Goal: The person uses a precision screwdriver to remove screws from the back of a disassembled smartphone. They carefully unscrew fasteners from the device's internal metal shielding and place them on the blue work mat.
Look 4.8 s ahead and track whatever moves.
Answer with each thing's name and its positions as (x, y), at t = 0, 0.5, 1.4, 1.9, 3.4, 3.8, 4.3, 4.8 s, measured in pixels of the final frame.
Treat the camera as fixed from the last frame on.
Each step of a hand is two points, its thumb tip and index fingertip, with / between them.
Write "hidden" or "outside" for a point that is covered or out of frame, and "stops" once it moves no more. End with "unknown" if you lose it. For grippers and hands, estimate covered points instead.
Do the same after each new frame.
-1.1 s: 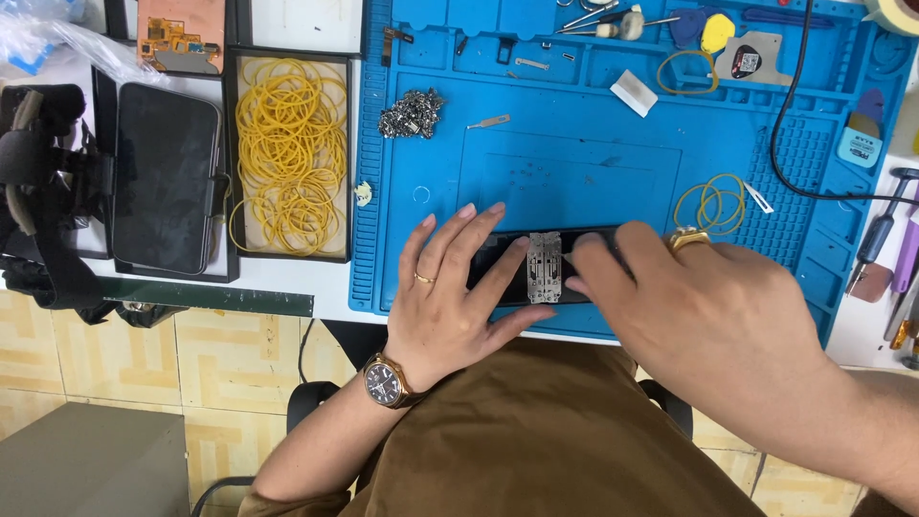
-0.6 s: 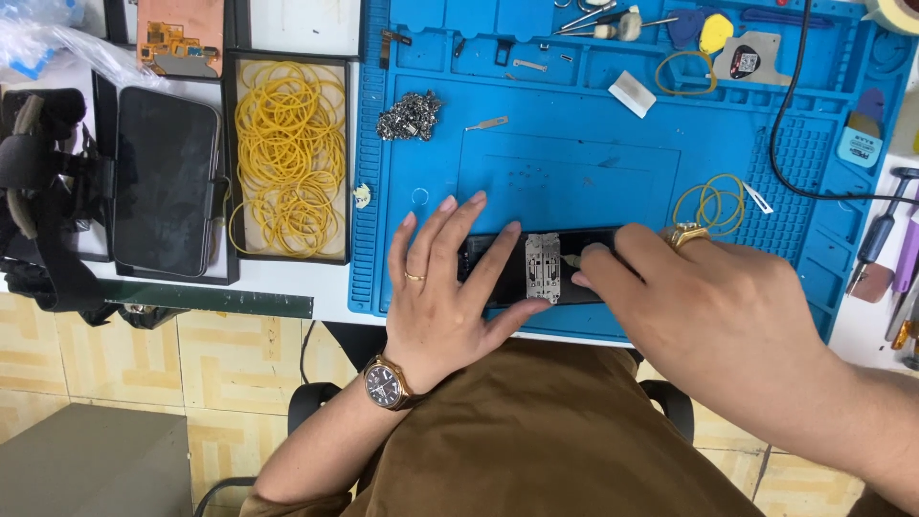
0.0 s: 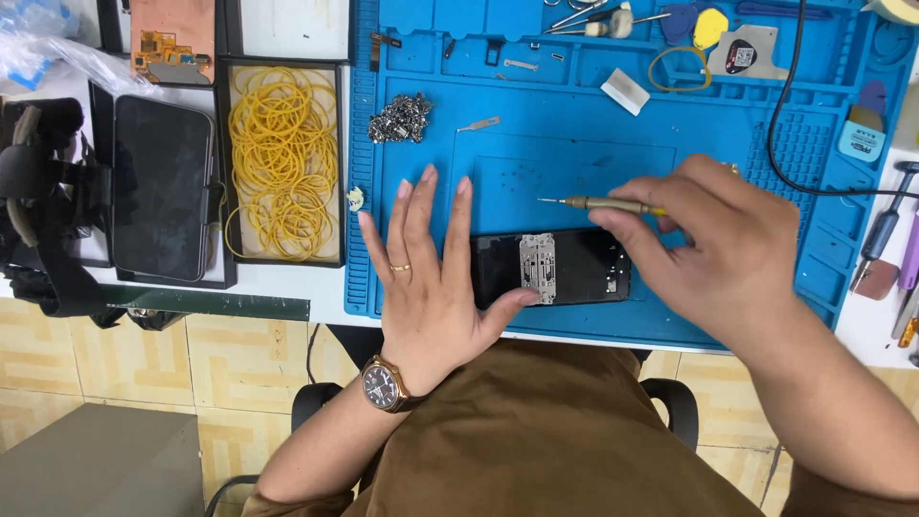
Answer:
yellow and brass precision screwdriver: (626, 207) (611, 197) (656, 253) (691, 327) (703, 322) (713, 319) (680, 336) (722, 301)
left hand: (540, 296)/(465, 184) (548, 284)/(501, 184) (556, 292)/(523, 191) (557, 285)/(509, 191) (585, 461)/(598, 387) (622, 453)/(635, 400) (570, 319)/(559, 280) (567, 310)/(558, 273)
right hand: (594, 213)/(617, 198) (584, 200)/(596, 191) (640, 258)/(664, 248) (697, 344)/(714, 317) (699, 332)/(701, 307) (711, 328)/(713, 307) (658, 336)/(666, 321) (724, 307)/(717, 293)

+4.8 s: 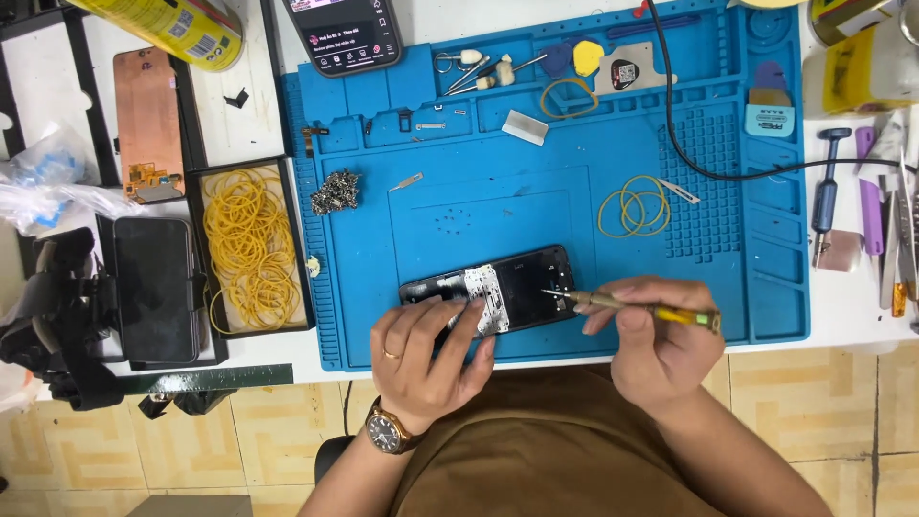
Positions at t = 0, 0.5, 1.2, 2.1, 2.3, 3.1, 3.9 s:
yellow and brass precision screwdriver: (635, 306) (633, 299) (655, 299) (675, 309) (685, 309) (669, 310) (651, 313)
left hand: (491, 339)/(481, 305) (488, 341)/(478, 307) (487, 376)/(490, 345) (584, 399)/(593, 344) (594, 406)/(613, 357) (590, 399)/(602, 353) (592, 492)/(612, 441)
right hand: (632, 312)/(633, 298) (633, 303)/(624, 294) (655, 302)/(645, 292) (688, 312)/(664, 302) (695, 313)/(670, 303) (681, 318)/(658, 304) (656, 316)/(653, 304)

